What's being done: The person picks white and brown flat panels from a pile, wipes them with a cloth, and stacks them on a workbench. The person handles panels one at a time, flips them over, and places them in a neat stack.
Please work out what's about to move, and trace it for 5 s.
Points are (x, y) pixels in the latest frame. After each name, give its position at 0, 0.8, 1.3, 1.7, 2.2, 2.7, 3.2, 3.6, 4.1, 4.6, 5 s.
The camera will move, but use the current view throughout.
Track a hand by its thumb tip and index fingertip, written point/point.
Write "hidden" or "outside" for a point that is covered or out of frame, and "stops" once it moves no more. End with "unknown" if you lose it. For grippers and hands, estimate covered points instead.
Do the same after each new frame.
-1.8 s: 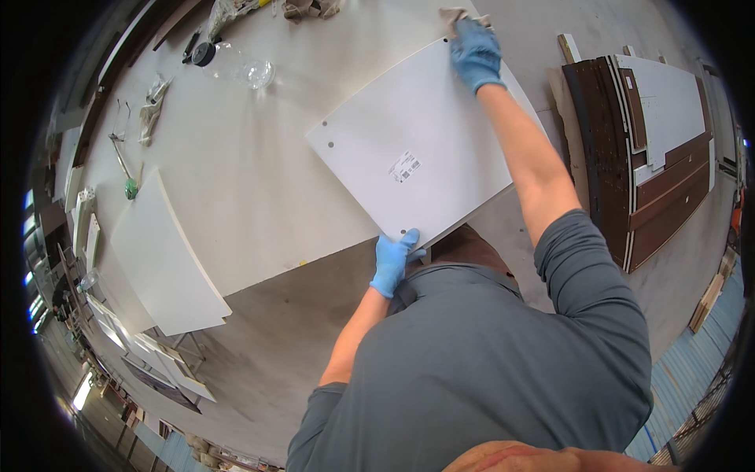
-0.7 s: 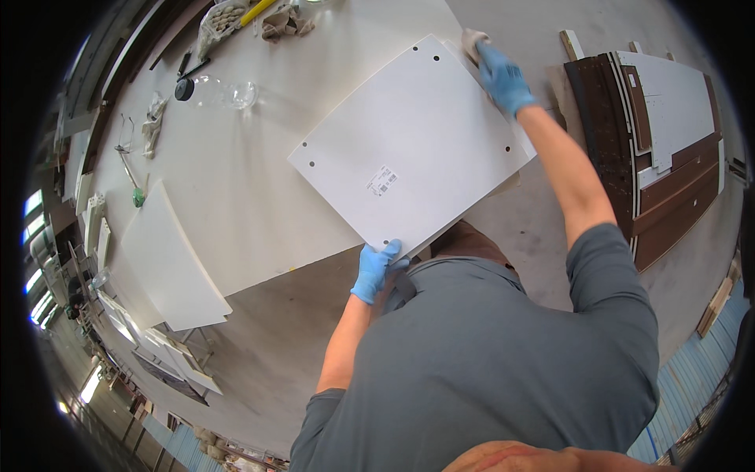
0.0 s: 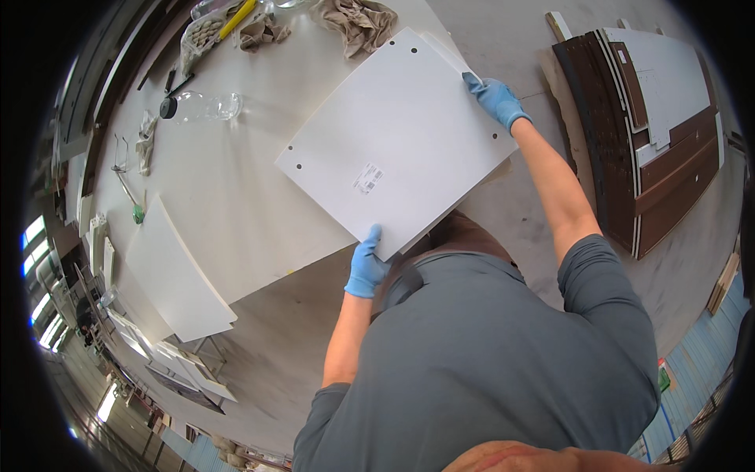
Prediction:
white panel with label and drilled holes: (395, 144) (480, 112) (607, 101) outside hidden hidden hidden hidden hidden hidden hidden
plain white panel: (446, 54) (605, 82) (675, 100) (651, 4) hidden hidden hidden hidden hidden hidden hidden
left hand: (375, 228)/(385, 221) (448, 224)/(427, 201) (601, 150)/(577, 130) (569, 20)/(554, 15) unknown
right hand: (461, 78)/(478, 92) (574, 121)/(565, 129) (653, 128)/(642, 140) (643, 35)/(634, 47) outside unknown

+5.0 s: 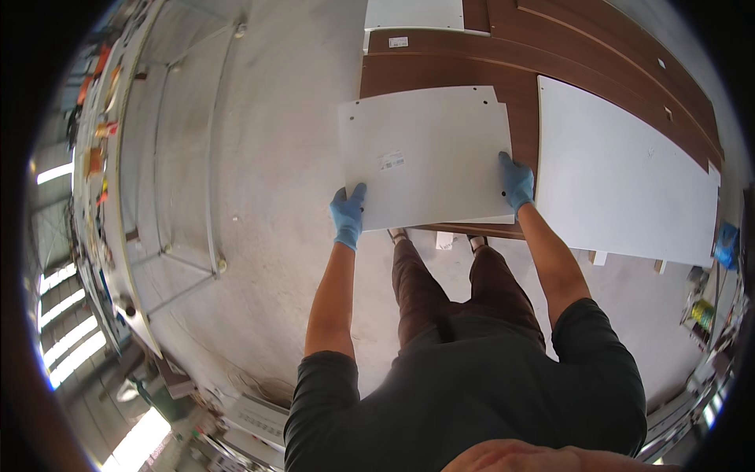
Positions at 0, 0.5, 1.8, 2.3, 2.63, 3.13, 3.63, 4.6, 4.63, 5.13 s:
white panel with label and drilled holes: (425, 156) (419, 106) (416, 224) (416, 215) (419, 208) (420, 205) (419, 206) (562, 175) (562, 174) (553, 154)
plain white panel: (504, 123) (492, 95) (427, 108) stops
left hand: (363, 185)/(360, 187) (363, 123)/(360, 126) (351, 230)/(351, 245) (354, 219)/(353, 228) (361, 215)/(358, 219) (364, 223)/(354, 227) (362, 225)/(362, 240) (516, 159)/(509, 170) (516, 159)/(509, 169) (419, 111)/(402, 91)
right hand: (502, 154)/(503, 168) (485, 116)/(490, 123) (473, 239)/(480, 246) (466, 231)/(474, 239) (470, 224)/(480, 231) (476, 223)/(483, 231) (477, 222)/(484, 228) (598, 219)/(592, 230) (598, 219)/(593, 230) (557, 129)/(563, 118)

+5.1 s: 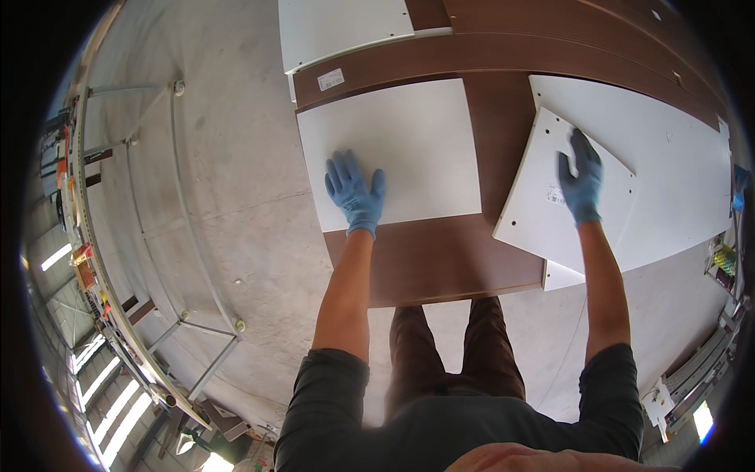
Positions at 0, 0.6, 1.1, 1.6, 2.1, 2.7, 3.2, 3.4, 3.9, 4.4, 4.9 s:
white panel with label and drilled holes: (563, 196) (563, 174) stops
long narrow brown panel with label: (545, 55) (531, 64) (527, 63) (526, 64) (516, 62) (514, 60) (509, 60) (507, 59) (505, 56) (497, 54) (495, 53)
left hand: (380, 171)/(350, 152) (386, 174)/(352, 151) (387, 175)/(353, 153) (384, 176)/(351, 153) (303, 93)/(295, 96) (303, 95)/(298, 97) (301, 96)/(299, 97) (301, 96)/(300, 96) (300, 96)/(299, 96) (299, 95)/(301, 94) (302, 95)/(305, 94)
right hand: (563, 154)/(571, 137) (422, 79)/(447, 53) (415, 81)/(444, 55) (409, 83)/(440, 57) (412, 81)/(440, 56) (412, 82)/(435, 58) (409, 83)/(430, 61) stops

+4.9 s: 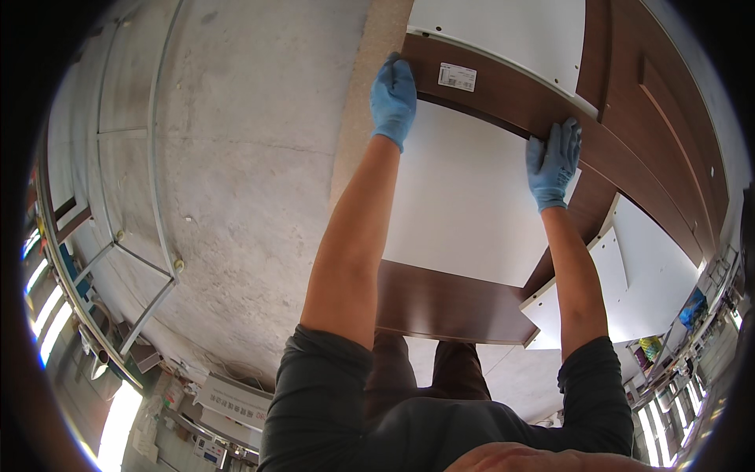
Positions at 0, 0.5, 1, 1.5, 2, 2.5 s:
left hand: (401, 63)/(397, 59) (396, 62)/(394, 56) (389, 68)/(370, 57) (380, 219)/(356, 198) (374, 214)/(353, 194) (372, 211)/(352, 190)
right hand: (533, 139)/(556, 123) (530, 135)/(555, 122) (532, 129)/(555, 118) (522, 248)/(550, 241) (515, 243)/(543, 237) (513, 238)/(543, 231)

